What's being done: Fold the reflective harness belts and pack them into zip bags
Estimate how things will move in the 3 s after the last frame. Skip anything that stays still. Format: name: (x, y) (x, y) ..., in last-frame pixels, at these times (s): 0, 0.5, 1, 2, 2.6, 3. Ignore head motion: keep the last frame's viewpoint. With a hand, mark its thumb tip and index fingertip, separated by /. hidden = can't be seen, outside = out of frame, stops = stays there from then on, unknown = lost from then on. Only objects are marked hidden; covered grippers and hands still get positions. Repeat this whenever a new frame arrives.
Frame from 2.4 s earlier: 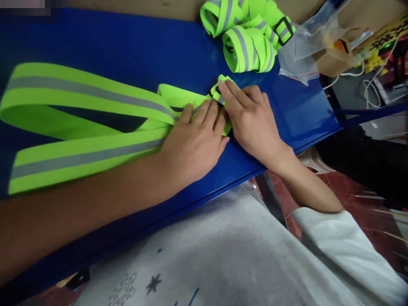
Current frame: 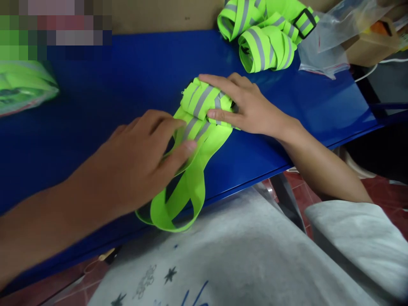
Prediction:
neon green reflective harness belt: (199, 136) (189, 141) (193, 138) (211, 141) (202, 146) (209, 134)
left hand: (191, 145)/(186, 129) (173, 125)/(170, 107) unknown
right hand: (208, 116)/(200, 78) (205, 113)/(201, 77) (207, 113)/(199, 77) (213, 114)/(186, 98) (240, 150)/(210, 141) (237, 152)/(209, 119)

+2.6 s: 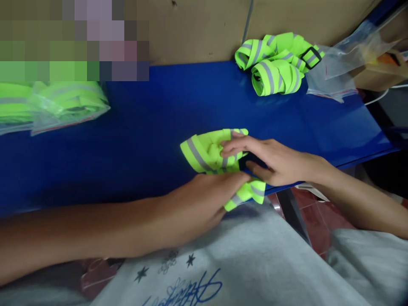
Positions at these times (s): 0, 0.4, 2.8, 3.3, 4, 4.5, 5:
neon green reflective harness belt: (217, 157) (224, 148) outside outside outside (377, 47) (270, 102)
clear zip bag: hidden hidden hidden (355, 53) (346, 83) (272, 113) (237, 111)
left hand: (232, 187)/(254, 180) (229, 133)/(241, 128) (239, 132)/(272, 107) (347, 50)/(338, 57) (370, 70)/(353, 68) (282, 125)/(278, 109) (233, 147)/(246, 127)
right hand: (249, 163)/(224, 154) (247, 165)/(224, 135) outside/(348, 7) outside/(399, 18) outside unknown

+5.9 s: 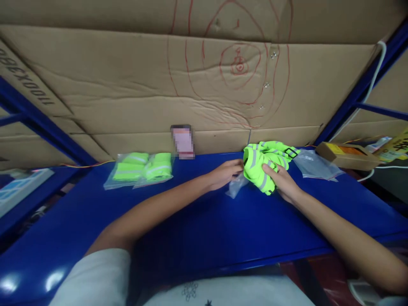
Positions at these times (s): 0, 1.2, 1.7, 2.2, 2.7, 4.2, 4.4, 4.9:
neon green reflective harness belt: (259, 169) (249, 173) (263, 166) (274, 156) (262, 165) (248, 191) (245, 187) (246, 189)
clear zip bag: (237, 184) (235, 185) (241, 177) (240, 154) (233, 172) (248, 168) (241, 161) (246, 161)
left hand: (249, 168)/(252, 166) (240, 175)/(235, 165) (243, 168)/(241, 166) (234, 163)/(231, 163) (246, 179)/(238, 178) (249, 177)/(240, 178) (241, 168)/(236, 171) (241, 163)/(235, 165)
right hand: (259, 163)/(253, 160) (249, 169)/(248, 166) (263, 159)/(256, 158) (283, 153)/(268, 153) (261, 162)/(258, 162) (252, 199)/(245, 186) (250, 194)/(244, 181) (248, 195)/(243, 183)

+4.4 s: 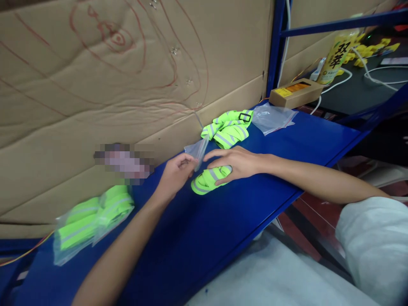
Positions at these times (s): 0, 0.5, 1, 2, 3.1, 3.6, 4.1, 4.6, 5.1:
neon green reflective harness belt: (210, 178) (211, 180) (216, 156) (212, 145) (189, 154) (189, 185) (190, 213) (180, 208) (175, 208)
clear zip bag: (196, 153) (200, 151) (170, 145) (171, 131) (182, 148) (187, 182) (192, 214) (181, 208) (177, 205)
left hand: (199, 161)/(198, 166) (195, 157)/(192, 160) (192, 157)/(191, 160) (218, 142)/(209, 128) (211, 174)/(206, 161) unknown
right hand: (218, 183)/(207, 173) (215, 186)/(207, 176) (210, 151)/(212, 151) (212, 143)/(210, 139) (222, 174)/(203, 151) unknown

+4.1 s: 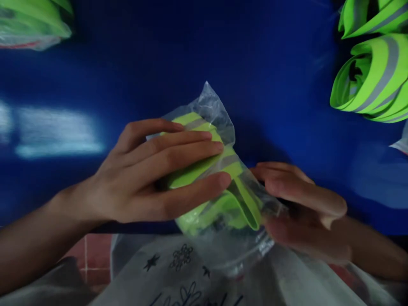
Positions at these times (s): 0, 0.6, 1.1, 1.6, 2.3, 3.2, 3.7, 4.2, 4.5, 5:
neon green reflective harness belt: (214, 178) (197, 149) (203, 173) (200, 218) (213, 222) (184, 245) (165, 257) (166, 252) (167, 249) (181, 237)
clear zip bag: (217, 183) (199, 149) (210, 169) (195, 213) (210, 216) (190, 245) (172, 254) (174, 247) (172, 244) (186, 235)
left hand: (210, 177)/(203, 160) (192, 169)/(220, 142) (205, 188)/(222, 111) unknown
right hand: (250, 207)/(235, 216) (256, 180)/(258, 152) (248, 185)/(253, 142) (253, 207)/(253, 192) (264, 181)/(269, 166) (242, 206)/(245, 218) (238, 219)/(245, 212) (233, 222)/(234, 208) (231, 232)/(231, 210) (240, 209)/(244, 197)

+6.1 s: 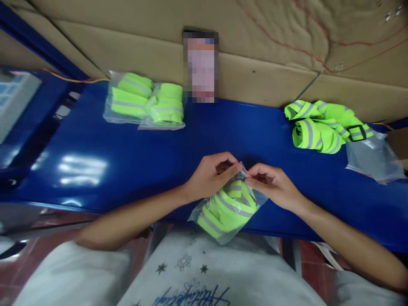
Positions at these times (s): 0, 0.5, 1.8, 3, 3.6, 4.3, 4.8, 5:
neon green reflective harness belt: (226, 208) (222, 206) (223, 195) hidden (139, 84) (171, 68) stops
clear zip bag: (228, 207) (222, 204) (223, 194) hidden (136, 90) (175, 75) stops
left hand: (244, 169)/(241, 172) (243, 170)/(240, 172) (242, 163)/(238, 164) (167, 128)/(170, 107) (124, 83)/(120, 70) (138, 104)/(123, 66) (241, 209)/(253, 208) (230, 189)/(242, 181)
right hand: (244, 181)/(246, 182) (244, 176)/(245, 177) (251, 178)/(255, 181) (249, 198)/(238, 185) (247, 192)/(238, 190) (279, 165)/(270, 157) (359, 149)/(383, 133) (319, 153)/(324, 129)

